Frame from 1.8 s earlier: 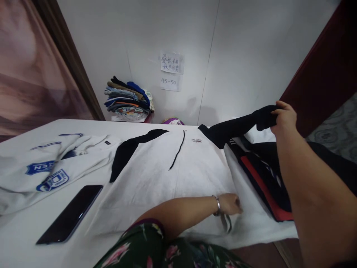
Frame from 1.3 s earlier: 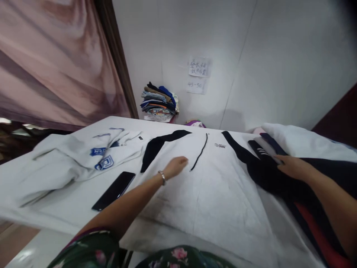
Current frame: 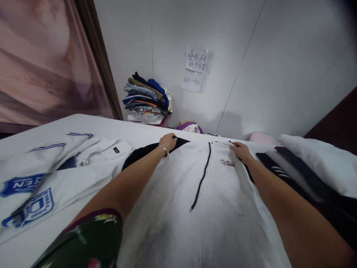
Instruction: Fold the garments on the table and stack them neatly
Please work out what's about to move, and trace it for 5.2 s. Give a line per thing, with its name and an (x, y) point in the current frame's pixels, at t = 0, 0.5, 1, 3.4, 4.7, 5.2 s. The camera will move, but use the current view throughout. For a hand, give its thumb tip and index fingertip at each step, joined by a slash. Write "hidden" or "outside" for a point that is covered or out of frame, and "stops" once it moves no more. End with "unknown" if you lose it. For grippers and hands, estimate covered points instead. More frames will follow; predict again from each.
white hoodie with black sleeves: (201, 205) (193, 264) (200, 257) (208, 244) (191, 237) (197, 224)
left hand: (176, 138)/(176, 138) (147, 252)/(136, 258) (214, 233)/(211, 228) (115, 266)/(110, 240) (115, 155)/(114, 149) (170, 173)/(166, 163)
right hand: (230, 146)/(231, 145) outside/(288, 263) (259, 240)/(265, 241) unknown

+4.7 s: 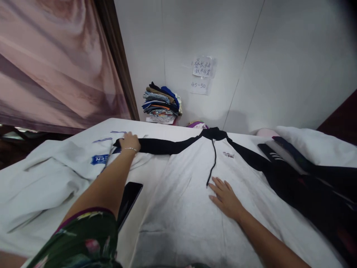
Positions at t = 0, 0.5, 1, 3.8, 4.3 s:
white hoodie with black sleeves: (204, 190) (208, 186) (213, 185) (209, 188) (209, 193)
left hand: (148, 142)/(146, 138) (186, 157)/(181, 150) (183, 157)/(179, 151) (197, 123)/(198, 126) (209, 138)/(208, 137)
right hand: (211, 196)/(208, 184) (210, 195)/(208, 182) (299, 201)/(301, 189) (218, 223)/(213, 207) (223, 245)/(213, 227)

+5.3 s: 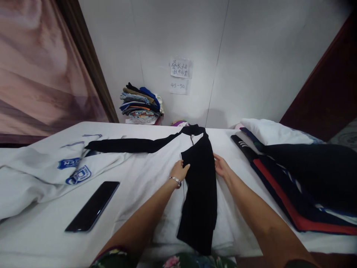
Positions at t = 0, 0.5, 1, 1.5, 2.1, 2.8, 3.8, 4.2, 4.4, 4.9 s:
white hoodie with black sleeves: (181, 182) (181, 175) (177, 177) (176, 176) (177, 176) (176, 177) (175, 176) (175, 176) (176, 177) (176, 179)
left hand: (188, 165)/(184, 162) (182, 171)/(184, 162) (185, 169)/(185, 165) (185, 169)/(185, 164) (183, 168)/(183, 163) stops
right hand: (212, 155)/(210, 156) (202, 135)/(203, 132) (202, 141)/(203, 138) (203, 183)/(201, 176) (213, 203)/(216, 183) (206, 175)/(204, 165) (190, 150)/(194, 146) (194, 191)/(194, 177) (201, 207)/(198, 195) (202, 217)/(196, 199)

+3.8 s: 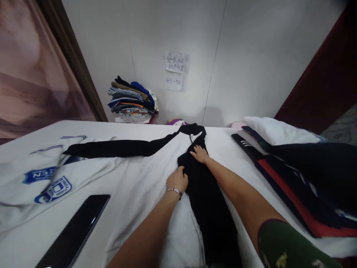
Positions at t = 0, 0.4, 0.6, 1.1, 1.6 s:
left hand: (183, 174)/(183, 168) (184, 174)/(184, 168) (184, 174)/(184, 167) (184, 174)/(183, 166) (193, 176)/(189, 168)
right hand: (190, 152)/(194, 147) (200, 199)/(197, 183) (211, 220)/(204, 204) (214, 234)/(205, 211) (203, 226)/(197, 207)

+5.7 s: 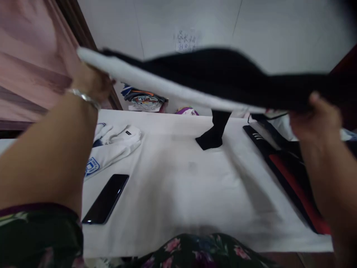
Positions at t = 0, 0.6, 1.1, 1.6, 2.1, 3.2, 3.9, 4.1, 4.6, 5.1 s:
white hoodie with black sleeves: (206, 80) (199, 164) (199, 165) (200, 167) (200, 167) (200, 167) (197, 163) (196, 162) (196, 163) (193, 164)
right hand: (315, 115)/(298, 125) (256, 189)/(258, 187) (267, 197)/(267, 194) (226, 186)/(223, 174) (229, 187)/(227, 175) (229, 182)/(224, 174) (269, 156)/(269, 156) (288, 170)/(289, 165) (240, 142)/(237, 140) (223, 127)/(224, 129)

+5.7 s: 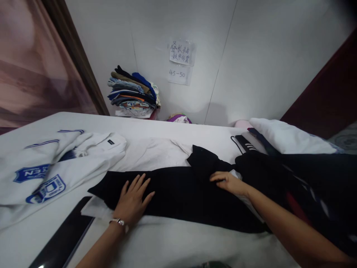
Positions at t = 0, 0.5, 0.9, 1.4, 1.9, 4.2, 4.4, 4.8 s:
white hoodie with black sleeves: (187, 182) (186, 184) (185, 186) (178, 202) (191, 195) (203, 189) (206, 193) (198, 228)
left hand: (152, 192)/(150, 179) (153, 192)/(150, 180) (153, 192)/(151, 179) (148, 195)/(151, 182) (143, 197)/(144, 177) (120, 178)/(130, 174) (120, 183)/(130, 177) (158, 180)/(164, 176)

